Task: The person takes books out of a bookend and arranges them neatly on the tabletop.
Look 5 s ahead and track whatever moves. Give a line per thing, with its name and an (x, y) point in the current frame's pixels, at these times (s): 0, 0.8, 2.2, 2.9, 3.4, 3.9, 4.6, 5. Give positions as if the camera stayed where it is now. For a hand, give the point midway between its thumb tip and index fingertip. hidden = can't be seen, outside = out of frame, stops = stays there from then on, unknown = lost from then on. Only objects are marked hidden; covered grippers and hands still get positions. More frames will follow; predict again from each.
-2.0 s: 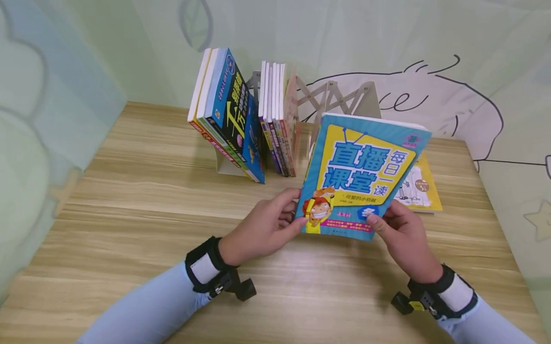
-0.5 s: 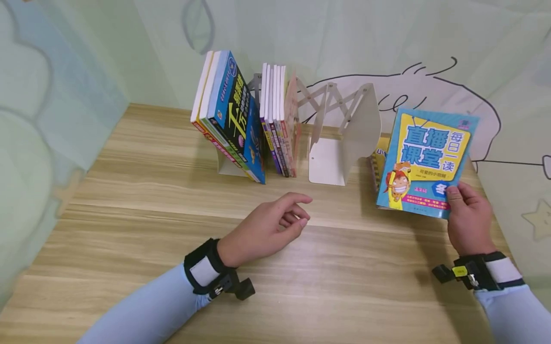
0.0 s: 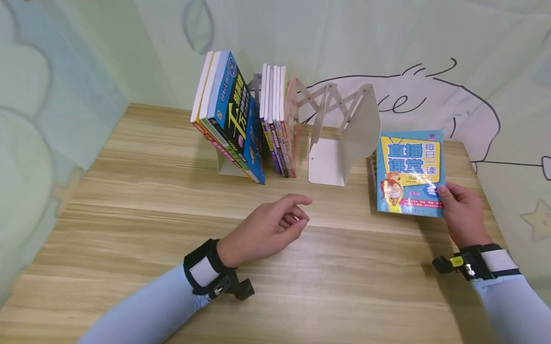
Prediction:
left hand: (298, 212) (299, 216) (296, 221) (292, 216) (294, 216) (292, 198) (285, 152) (280, 156)
right hand: (426, 183) (420, 180) (417, 189) (358, 207) (331, 226) (329, 230) (330, 233) (329, 234)

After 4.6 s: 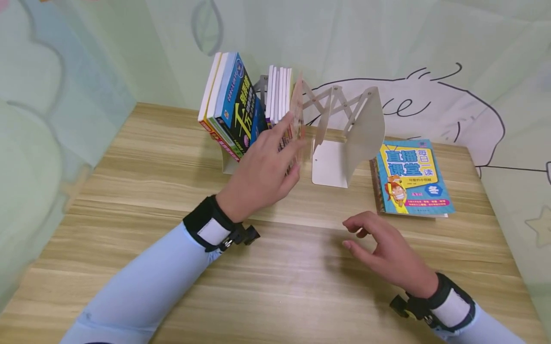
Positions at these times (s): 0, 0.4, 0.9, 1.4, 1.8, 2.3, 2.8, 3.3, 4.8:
pink Journey to the West book: (297, 119) (297, 123) (296, 124) (299, 129) (298, 132) (297, 132) (294, 132) (293, 142) (326, 216)
left hand: (290, 152) (285, 156) (286, 146) (273, 144) (276, 152) (275, 148) (265, 147) (256, 155) (289, 196)

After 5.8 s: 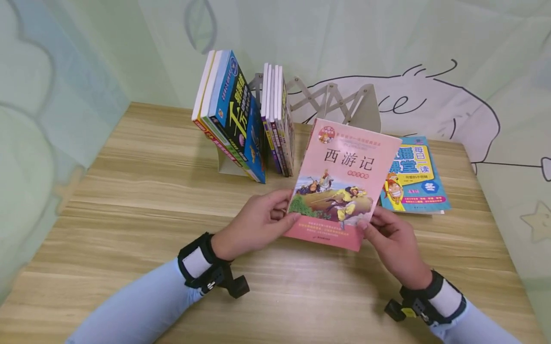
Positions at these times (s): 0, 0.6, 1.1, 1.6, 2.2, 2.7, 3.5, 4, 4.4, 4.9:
pink Journey to the West book: (343, 184) (350, 190) (405, 172) (422, 171) (410, 176) stops
right hand: (347, 213) (364, 204) (414, 187) (439, 180) (427, 177) (419, 181) (419, 183) (388, 190) (349, 212) (328, 227)

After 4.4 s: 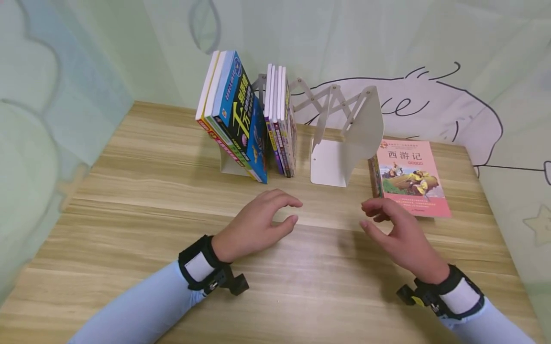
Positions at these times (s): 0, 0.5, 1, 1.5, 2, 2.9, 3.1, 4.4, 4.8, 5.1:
Caigentan book with blue title banner: (288, 122) (288, 122) (288, 122) (288, 122) (290, 122) (297, 138) (297, 139) (323, 209) (321, 217) (324, 214)
left hand: (289, 212) (289, 210) (288, 189) (282, 147) (281, 151) (283, 146) (281, 147) (282, 198) (285, 201) (280, 185)
right hand: (351, 213) (329, 228) (326, 229) (328, 231) (328, 231) (326, 233) (326, 233) (333, 215) (330, 222) (337, 222)

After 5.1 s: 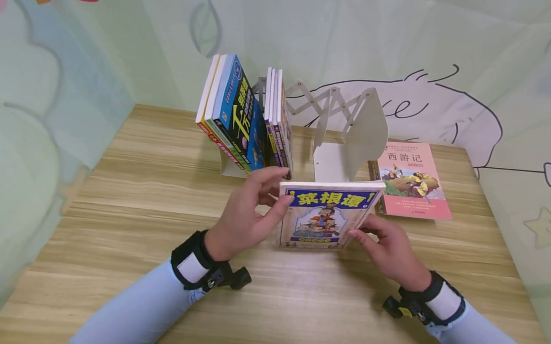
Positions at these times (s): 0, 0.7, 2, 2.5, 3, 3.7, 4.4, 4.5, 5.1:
Caigentan book with blue title banner: (324, 216) (348, 191) (398, 166) (430, 164) (415, 177) (412, 179) stops
left hand: (280, 187) (291, 212) (291, 222) (289, 227) (289, 229) (289, 231) (289, 232) (289, 232) (286, 216)
right hand: (337, 224) (349, 210) (401, 191) (431, 188) (432, 190) (432, 188) (427, 191) (427, 191) (406, 200)

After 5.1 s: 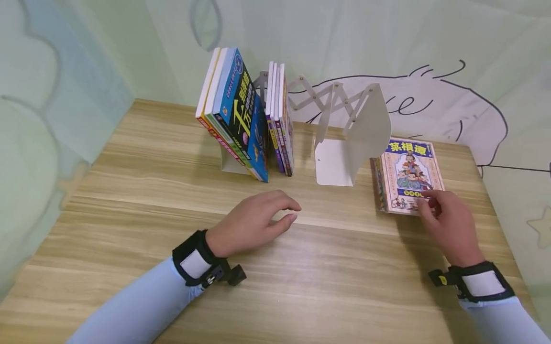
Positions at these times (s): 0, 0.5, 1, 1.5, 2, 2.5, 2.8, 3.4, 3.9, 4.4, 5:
Caigentan book with red title banner: (286, 120) (286, 120) (286, 120) (286, 120) (286, 120) (284, 115) (283, 118) (290, 131) (294, 139) (308, 182) (323, 211)
left hand: (287, 213) (286, 196) (286, 199) (284, 190) (283, 148) (280, 149) (281, 154) (269, 152) (264, 158) (267, 177) (286, 198)
right hand: (408, 198) (367, 211) (332, 218) (324, 221) (326, 226) (326, 224) (326, 224) (326, 225) (330, 224) stops

